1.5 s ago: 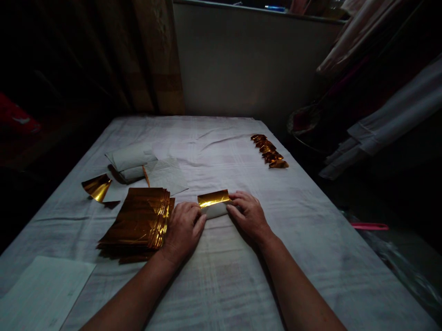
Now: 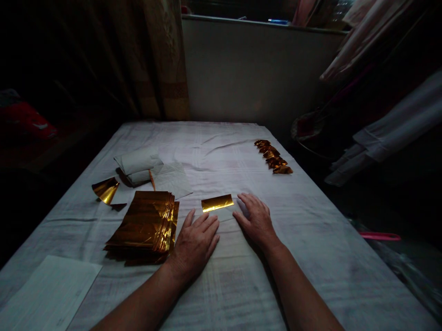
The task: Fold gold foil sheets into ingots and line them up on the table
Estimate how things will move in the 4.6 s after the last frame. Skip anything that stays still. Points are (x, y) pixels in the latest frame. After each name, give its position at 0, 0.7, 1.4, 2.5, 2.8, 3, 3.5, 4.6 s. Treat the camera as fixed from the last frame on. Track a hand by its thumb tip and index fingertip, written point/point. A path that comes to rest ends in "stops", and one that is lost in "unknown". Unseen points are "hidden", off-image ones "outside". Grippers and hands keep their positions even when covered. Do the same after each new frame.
gold foil sheet: (218, 208) (219, 208) (219, 208) (218, 208) (222, 212) (222, 221) (219, 217) (219, 214)
left hand: (218, 235)/(222, 225) (213, 241)/(213, 226) (209, 236)/(209, 232) (206, 220)/(208, 219) (204, 215)/(205, 213) (204, 213)/(201, 200) (217, 234)/(223, 219) (218, 237)/(219, 218)
right hand: (236, 211)/(237, 196) (228, 215)/(234, 195) (232, 216)/(234, 201) (233, 218)/(229, 208) (236, 212)/(231, 213) (235, 210)/(231, 216) (232, 210)/(228, 212) (241, 217)/(229, 204)

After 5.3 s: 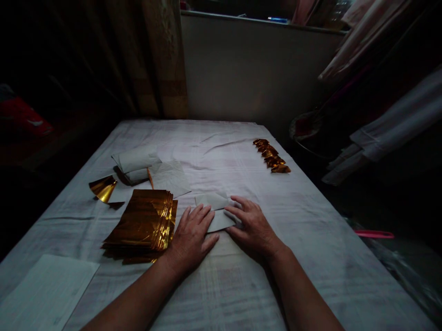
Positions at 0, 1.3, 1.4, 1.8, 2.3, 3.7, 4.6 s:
left hand: (215, 235)/(216, 214) (203, 217)/(205, 197) (203, 217)/(207, 199) (223, 240)/(223, 217) stops
right hand: (230, 225)/(225, 209) (228, 207)/(226, 210) (228, 206)/(227, 210) (229, 206)/(227, 210) (227, 206)/(228, 210) (237, 210)/(233, 197) (224, 210)/(223, 197)

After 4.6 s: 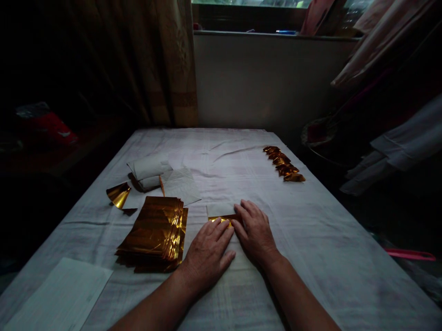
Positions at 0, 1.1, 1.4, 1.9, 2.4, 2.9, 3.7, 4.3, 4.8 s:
left hand: (235, 253)/(234, 228) (218, 239)/(215, 234) (218, 248)/(215, 233) (220, 254)/(218, 231) (228, 246)/(230, 228) (220, 252)/(219, 231) (214, 249)/(215, 228) (226, 248)/(224, 227) (225, 252)/(227, 232)
right hand: (235, 219)/(234, 206) (235, 218)/(233, 208) (234, 226)/(228, 213) (232, 247)/(229, 224) (238, 244)/(236, 222) (238, 244)/(236, 223) (238, 243)/(235, 223) (230, 246)/(224, 224) (237, 243)/(235, 222)

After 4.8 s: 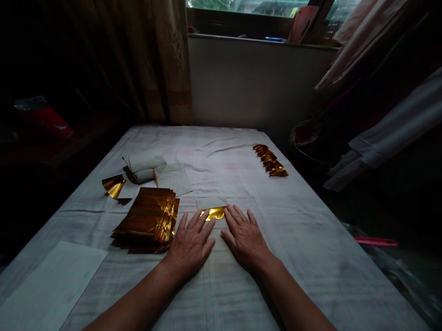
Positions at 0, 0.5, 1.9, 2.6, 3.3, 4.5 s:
gold foil sheet: (212, 209) (213, 209) (209, 220) stops
left hand: (213, 237)/(215, 220) (209, 235)/(212, 215) (201, 217)/(203, 218) (205, 228)/(208, 229) (200, 246)/(206, 230) (201, 247)/(209, 234)
right hand: (224, 229)/(223, 211) (225, 217)/(220, 206) (219, 218)/(213, 213) (216, 228)/(213, 228) (212, 228)/(211, 231) (212, 229)/(213, 224)

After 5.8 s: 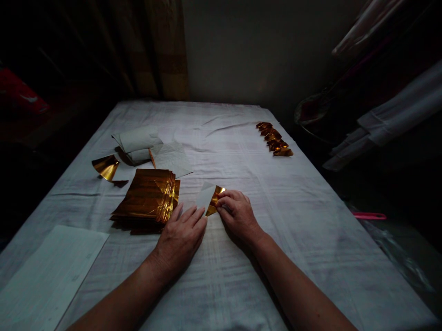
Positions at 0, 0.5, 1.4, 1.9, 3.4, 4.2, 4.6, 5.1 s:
gold foil sheet: (210, 199) (209, 199) (209, 199) (212, 197) (205, 206) stops
left hand: (204, 226)/(207, 221) (203, 227)/(206, 223) (203, 225)/(206, 222) (208, 226)/(213, 214) (204, 223)/(209, 209) (204, 224)/(211, 211) (204, 225)/(213, 214) (205, 225)/(212, 216)
right hand: (219, 207)/(216, 207) (216, 208)/(216, 209) (218, 205)/(214, 207) (232, 198)/(224, 187) (215, 215)/(213, 215) (217, 206)/(219, 208) stops

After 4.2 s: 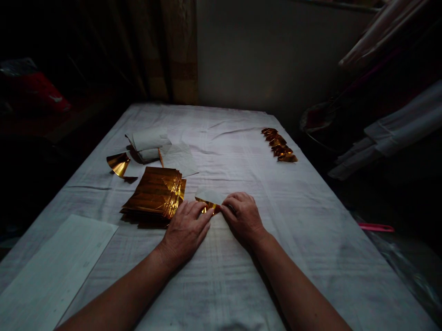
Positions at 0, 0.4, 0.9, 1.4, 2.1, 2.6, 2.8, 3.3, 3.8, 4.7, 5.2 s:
gold foil sheet: (209, 202) (210, 202) (210, 202) (210, 202) (211, 202) (208, 203) (208, 207) (209, 208) (212, 211) (212, 203) (213, 205)
left hand: (208, 223)/(215, 210) (208, 224)/(217, 214) (209, 224)/(216, 216) (207, 226)/(215, 216) (207, 224)/(213, 217) (203, 220)/(207, 205) (200, 215)/(203, 201) (202, 213)/(207, 202) (205, 213)/(206, 211) (202, 206)/(203, 198) (203, 207)/(199, 211)
right hand: (221, 206)/(223, 209) (221, 205)/(223, 208) (220, 206)/(223, 208) (224, 204)/(221, 205) (229, 204)/(223, 204) (215, 216)/(214, 211) (213, 217)/(215, 212) (210, 215)/(217, 212) (218, 215)/(218, 211) (223, 201)/(223, 204) (222, 204)/(221, 208)

